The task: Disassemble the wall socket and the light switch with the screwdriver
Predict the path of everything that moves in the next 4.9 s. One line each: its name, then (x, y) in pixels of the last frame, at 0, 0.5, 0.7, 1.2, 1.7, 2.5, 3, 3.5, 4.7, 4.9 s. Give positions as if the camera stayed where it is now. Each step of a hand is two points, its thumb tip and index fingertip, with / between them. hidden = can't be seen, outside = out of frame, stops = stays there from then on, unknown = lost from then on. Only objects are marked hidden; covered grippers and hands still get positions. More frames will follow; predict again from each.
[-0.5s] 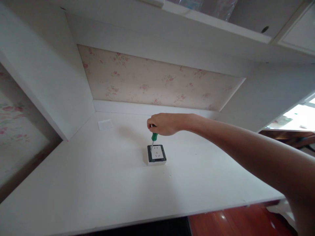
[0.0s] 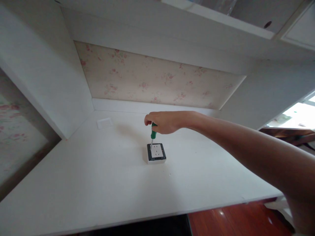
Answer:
green-handled screwdriver: (153, 135) (153, 131) hidden hidden hidden hidden hidden hidden (175, 156) (176, 160)
right hand: (153, 130)/(148, 127) (150, 133)/(146, 128) (152, 132)/(147, 129) (149, 132)/(149, 131) (150, 132)/(143, 128) (145, 132)/(144, 131) (146, 136)/(143, 129) (160, 117)/(156, 118) (167, 146)/(165, 149) (166, 141)/(163, 143)

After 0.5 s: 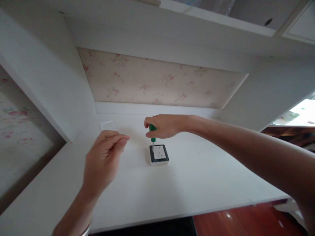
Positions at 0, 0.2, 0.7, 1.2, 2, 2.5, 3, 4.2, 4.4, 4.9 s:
green-handled screwdriver: (153, 138) (152, 137) hidden hidden hidden hidden hidden (177, 159) (178, 162) (178, 162)
right hand: (151, 135)/(147, 130) (153, 134)/(149, 131) (151, 134)/(151, 133) (152, 134)/(144, 130) (147, 134)/(146, 133) (148, 138)/(144, 131) (161, 120)/(157, 120) (169, 148)/(167, 150) (168, 142)/(165, 144) (168, 146)/(162, 140)

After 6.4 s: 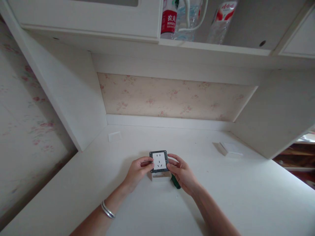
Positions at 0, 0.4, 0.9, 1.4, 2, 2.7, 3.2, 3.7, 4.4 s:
left hand: (155, 164)/(154, 160) (154, 163)/(154, 160) (154, 163)/(154, 161) (155, 163)/(154, 162) (154, 163)/(154, 162) (154, 162)/(154, 161) (154, 162)/(154, 162) (154, 164)/(155, 163) (158, 166)/(160, 164)
right hand: (169, 165)/(168, 155) (169, 165)/(168, 156) (169, 165)/(168, 156) (169, 164)/(168, 156) (169, 163)/(168, 157) (168, 163)/(167, 154) (167, 163)/(163, 159) (167, 163)/(164, 159) (162, 167)/(158, 163)

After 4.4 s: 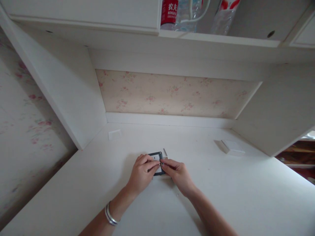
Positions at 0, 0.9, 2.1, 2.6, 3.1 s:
left hand: (159, 165)/(161, 163) (160, 164)/(161, 165) (158, 162)/(161, 163) (158, 163)/(160, 161) (131, 145)/(131, 146)
right hand: (163, 165)/(159, 162) (162, 169)/(158, 162) (162, 167)/(158, 157) (163, 164)/(160, 157) (167, 162)/(164, 155)

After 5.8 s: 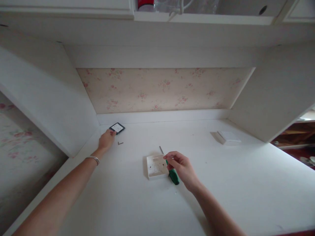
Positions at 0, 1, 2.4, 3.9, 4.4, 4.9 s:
white socket back box: (157, 167) (157, 167) (152, 163) (131, 126) stops
white light switch body: (229, 138) (229, 138) (229, 138) (227, 136) (185, 136) (147, 155)
white switch cover frame: (229, 136) (229, 136) (229, 136) (227, 134) (184, 134) (145, 154)
small metal screw: (119, 143) (109, 137) (106, 138) stops
small metal screw: (122, 143) (111, 136) stops
left hand: (116, 133)/(115, 133) (113, 137)/(112, 134) (144, 159)/(147, 157) (133, 158)/(132, 157) (144, 167)/(145, 158) (148, 173)/(138, 150)
right hand: (167, 157)/(166, 158) (165, 160)/(163, 162) (168, 163)/(166, 160) (222, 140)/(234, 136) (185, 142)/(195, 132) (147, 167)/(157, 148)

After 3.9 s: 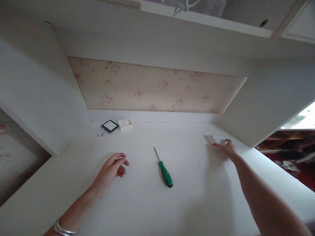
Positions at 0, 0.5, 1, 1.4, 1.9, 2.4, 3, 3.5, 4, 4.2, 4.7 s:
green-handled screwdriver: (163, 168) (163, 168) (163, 168) (163, 168) (163, 168) (163, 168) (163, 168) (163, 168) (163, 168) (162, 168) (182, 151)
white light switch body: (219, 140) (181, 138) (142, 157) (140, 165) (142, 170) stops
white switch cover frame: (220, 138) (181, 137) (140, 156) (138, 166) (139, 171) (140, 171) (139, 169) (130, 146) (118, 137) stops
left hand: (126, 159)/(125, 157) (138, 169)/(139, 160) (142, 175)/(133, 151) (138, 177)/(133, 153) (137, 186)/(137, 159) (136, 186)/(135, 158) (133, 184)/(132, 153) (123, 154)/(125, 149) (113, 144)/(119, 137) (126, 150)/(128, 143) (145, 178)/(145, 158)
right hand: (214, 143)/(225, 140) (180, 144)/(190, 134) (141, 169)/(152, 149) (147, 171)/(149, 157) (146, 188)/(147, 157) (150, 185)/(148, 156) (147, 181)/(147, 155) (154, 166)/(154, 151) (164, 182)/(161, 161) (169, 174)/(164, 158) (194, 145)/(191, 146)

